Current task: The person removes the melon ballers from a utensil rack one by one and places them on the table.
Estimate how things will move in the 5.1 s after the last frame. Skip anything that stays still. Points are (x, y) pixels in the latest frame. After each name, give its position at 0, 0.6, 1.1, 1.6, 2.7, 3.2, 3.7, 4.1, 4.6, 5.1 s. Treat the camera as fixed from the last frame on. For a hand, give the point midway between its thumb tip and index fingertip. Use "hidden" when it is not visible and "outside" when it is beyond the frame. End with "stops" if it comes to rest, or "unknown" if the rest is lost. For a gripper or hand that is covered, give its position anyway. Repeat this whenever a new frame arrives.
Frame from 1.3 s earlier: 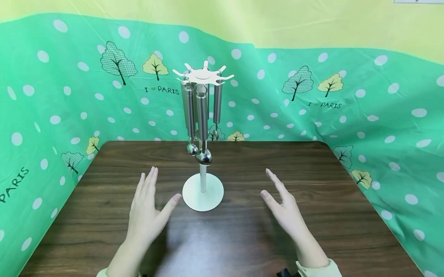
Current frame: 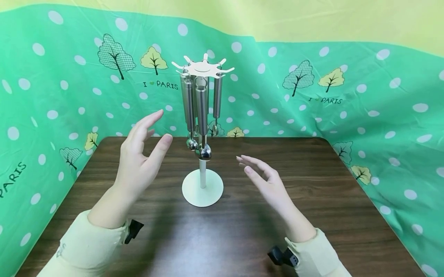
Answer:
large steel melon baller: (202, 119) (202, 119) (202, 119) (202, 119) (203, 122) (203, 122) (220, 123) (236, 132) (241, 141) (243, 152)
left hand: (172, 124) (179, 93) (179, 64) (189, 58) (193, 64) (192, 65) (194, 66) (194, 65) (197, 68) (199, 70)
right hand: (250, 162) (230, 155) (220, 146) (212, 142) (209, 147) (208, 150) (222, 150) (234, 157) (240, 164) (243, 173)

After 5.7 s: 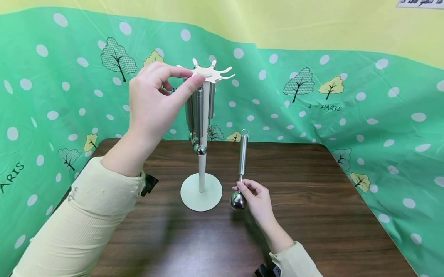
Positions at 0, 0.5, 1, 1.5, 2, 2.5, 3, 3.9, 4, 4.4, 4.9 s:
large steel melon baller: (242, 168) (240, 178) (238, 188) (234, 196) (232, 201) stops
right hand: (244, 185) (244, 193) (242, 200) (239, 208) stops

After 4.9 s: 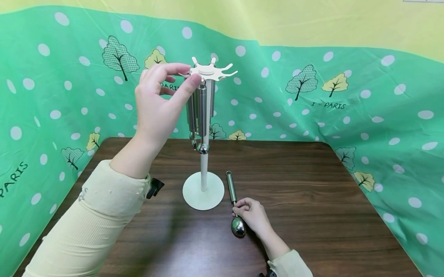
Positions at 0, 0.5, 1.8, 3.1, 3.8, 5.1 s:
medium steel melon baller: (203, 118) (203, 118) (203, 118) (203, 118) (203, 118) (228, 124)
left hand: (201, 73) (201, 73) (201, 74) (197, 64) (194, 56) (195, 62)
right hand: (241, 210) (243, 209) (245, 206) (233, 153) (217, 129) (234, 125)

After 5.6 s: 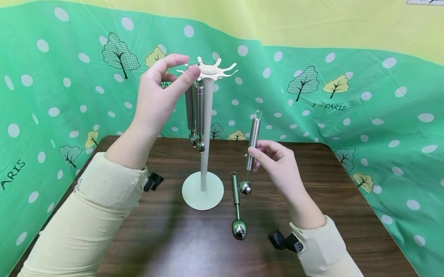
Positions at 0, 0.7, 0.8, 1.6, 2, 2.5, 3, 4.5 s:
medium steel melon baller: (253, 151) (260, 178) (260, 181) (258, 198) (256, 203) stops
left hand: (201, 63) (202, 66) (202, 66) (203, 68) (203, 68) (203, 68) (203, 68) (191, 62)
right hand: (258, 148) (266, 175) (266, 178) (264, 193) (261, 199) (260, 202) (259, 201) (250, 173)

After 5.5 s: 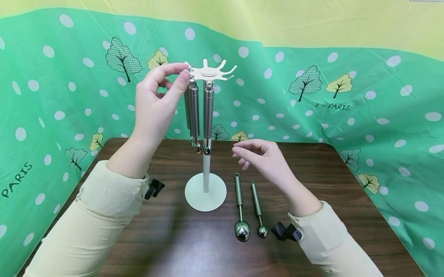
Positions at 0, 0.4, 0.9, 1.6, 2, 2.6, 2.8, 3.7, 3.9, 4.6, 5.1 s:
small oval steel melon baller: (209, 119) (209, 119) (209, 119) (216, 121) (219, 122) (227, 124) (231, 126) (253, 146) (255, 150) (265, 158) (272, 166)
left hand: (195, 69) (199, 73) (205, 76) (207, 78) (207, 77) (204, 70) (201, 68) (193, 68) (195, 69) (197, 73) (200, 74)
right hand: (242, 150) (237, 140) (228, 130) (220, 127) (223, 127) (231, 132) (236, 135) (258, 153) (261, 156) (270, 162) (278, 168)

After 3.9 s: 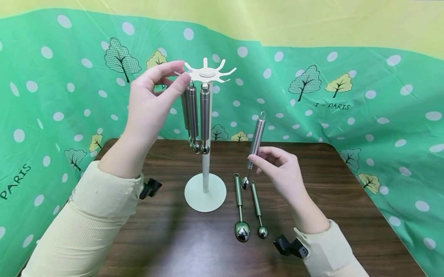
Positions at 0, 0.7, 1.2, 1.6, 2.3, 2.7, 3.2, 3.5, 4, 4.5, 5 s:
small oval steel melon baller: (254, 150) (264, 158) (272, 166) (274, 176) (277, 189) (276, 196) (275, 201) (273, 202) stops
left hand: (193, 68) (195, 72) (198, 74) (197, 73) (198, 74) (200, 75) stops
right hand: (261, 156) (270, 162) (278, 168) (281, 178) (283, 190) (282, 196) (281, 201) stops

